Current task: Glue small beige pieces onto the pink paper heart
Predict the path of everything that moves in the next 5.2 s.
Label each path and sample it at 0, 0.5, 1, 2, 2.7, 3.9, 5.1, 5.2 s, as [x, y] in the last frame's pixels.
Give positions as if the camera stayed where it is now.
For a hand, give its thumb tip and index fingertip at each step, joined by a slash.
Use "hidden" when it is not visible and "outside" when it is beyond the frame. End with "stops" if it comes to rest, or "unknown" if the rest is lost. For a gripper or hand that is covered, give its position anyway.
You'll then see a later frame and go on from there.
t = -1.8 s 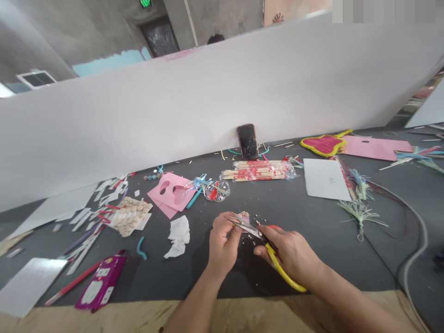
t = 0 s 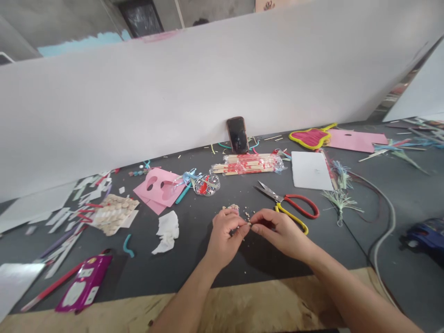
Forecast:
scissors with red and yellow handles: [285, 203] [285, 203] [284, 204] [285, 266] [277, 277] [268, 271] [274, 266] [274, 268]
small beige wooden stick: [249, 224] [249, 225] [234, 212] [247, 230] [245, 235] [236, 238] stops
left hand: [249, 225]/[250, 231] [251, 226]/[250, 231] [233, 214]/[234, 216] [250, 232]/[253, 233] [250, 235]/[252, 246] [241, 235]/[245, 246] [243, 238]/[250, 242] [244, 239]/[251, 246]
right hand: [253, 226]/[250, 227] [251, 225]/[253, 233] [285, 202]/[281, 195] [274, 290]/[274, 243] [272, 281]/[262, 246] [261, 273]/[254, 245] [266, 268]/[262, 242] [264, 273]/[262, 242]

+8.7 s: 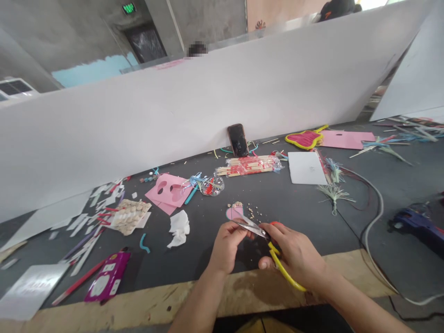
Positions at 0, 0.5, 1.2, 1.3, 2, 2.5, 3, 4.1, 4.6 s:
scissors with red and yellow handles: [272, 244] [271, 245] [290, 236] [295, 233] [288, 244] [280, 246] [277, 244] [271, 251] [273, 248]
small beige wooden stick: [241, 226] [245, 229] [269, 215] [273, 213] [254, 220] [247, 222] [246, 221] [238, 228] [241, 227]
left hand: [248, 226]/[253, 237] [249, 229]/[248, 234] [273, 212]/[272, 220] [275, 211]/[276, 221] [260, 220]/[261, 224] [254, 222]/[256, 227] [250, 222]/[253, 228] [246, 228]/[251, 232] [243, 226]/[246, 230]
right hand: [257, 259]/[260, 230] [258, 247]/[261, 237] [279, 233]/[283, 235] [284, 231]/[287, 228] [274, 258]/[276, 229] [267, 251]/[268, 234] [265, 244]/[271, 240] [259, 251]/[266, 249] [259, 258]/[263, 235]

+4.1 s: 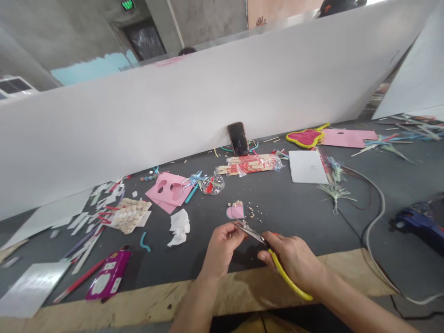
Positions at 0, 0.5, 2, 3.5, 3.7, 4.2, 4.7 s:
scissors with red and yellow handles: [271, 251] [274, 248] [274, 247] [275, 239] [275, 240] [275, 243] [273, 238]
small beige wooden stick: [239, 228] [241, 226] [242, 227] [246, 221] [245, 221] [244, 223] [240, 222]
left hand: [247, 227]/[252, 231] [244, 225]/[246, 229] [249, 223]/[252, 235] [252, 220]/[254, 224] [250, 219]/[254, 226] [254, 221]/[258, 229] [247, 218]/[251, 223]
right hand: [259, 251]/[266, 248] [260, 257]/[263, 235] [260, 258]/[262, 231] [265, 239]/[269, 236] [262, 245]/[266, 228] [263, 245]/[268, 239] [259, 243]/[264, 226]

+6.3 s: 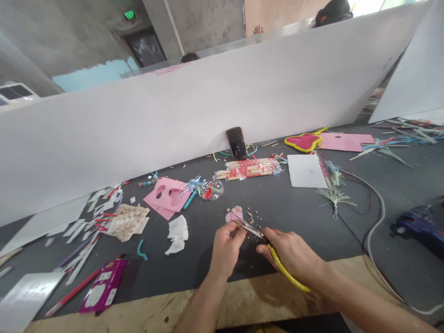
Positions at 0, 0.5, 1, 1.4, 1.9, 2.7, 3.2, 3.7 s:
right hand: [259, 244]/[266, 244] [256, 255]/[261, 234] [256, 259]/[259, 236] [257, 245]/[265, 245] [257, 245]/[263, 238] [255, 245]/[262, 243] [251, 253]/[258, 239] [255, 235]/[261, 237]

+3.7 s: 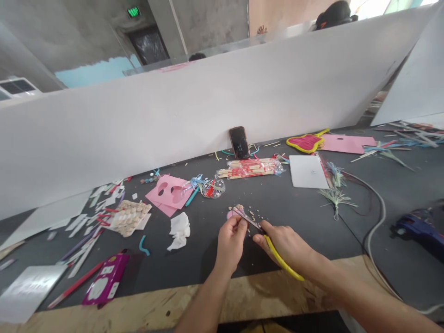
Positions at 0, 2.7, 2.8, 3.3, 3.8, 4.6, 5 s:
scissors with red and yellow handles: [267, 238] [296, 193] [296, 195] [300, 201] stops
small red plastic wrapper: [277, 156] [277, 156] [277, 156] [277, 156] [273, 156] [277, 156] [265, 197]
left hand: [246, 217]/[251, 223] [223, 245]/[224, 238] [217, 246]/[219, 241] [219, 240]/[219, 242] [218, 229]/[218, 234] [238, 242]/[241, 232] [249, 247]/[247, 229]
right hand: [257, 234]/[263, 235] [292, 199]/[290, 193] [296, 203]/[295, 200] [287, 162]/[287, 158] [272, 158]/[273, 154] [287, 153]/[289, 156] [272, 217]/[261, 210]

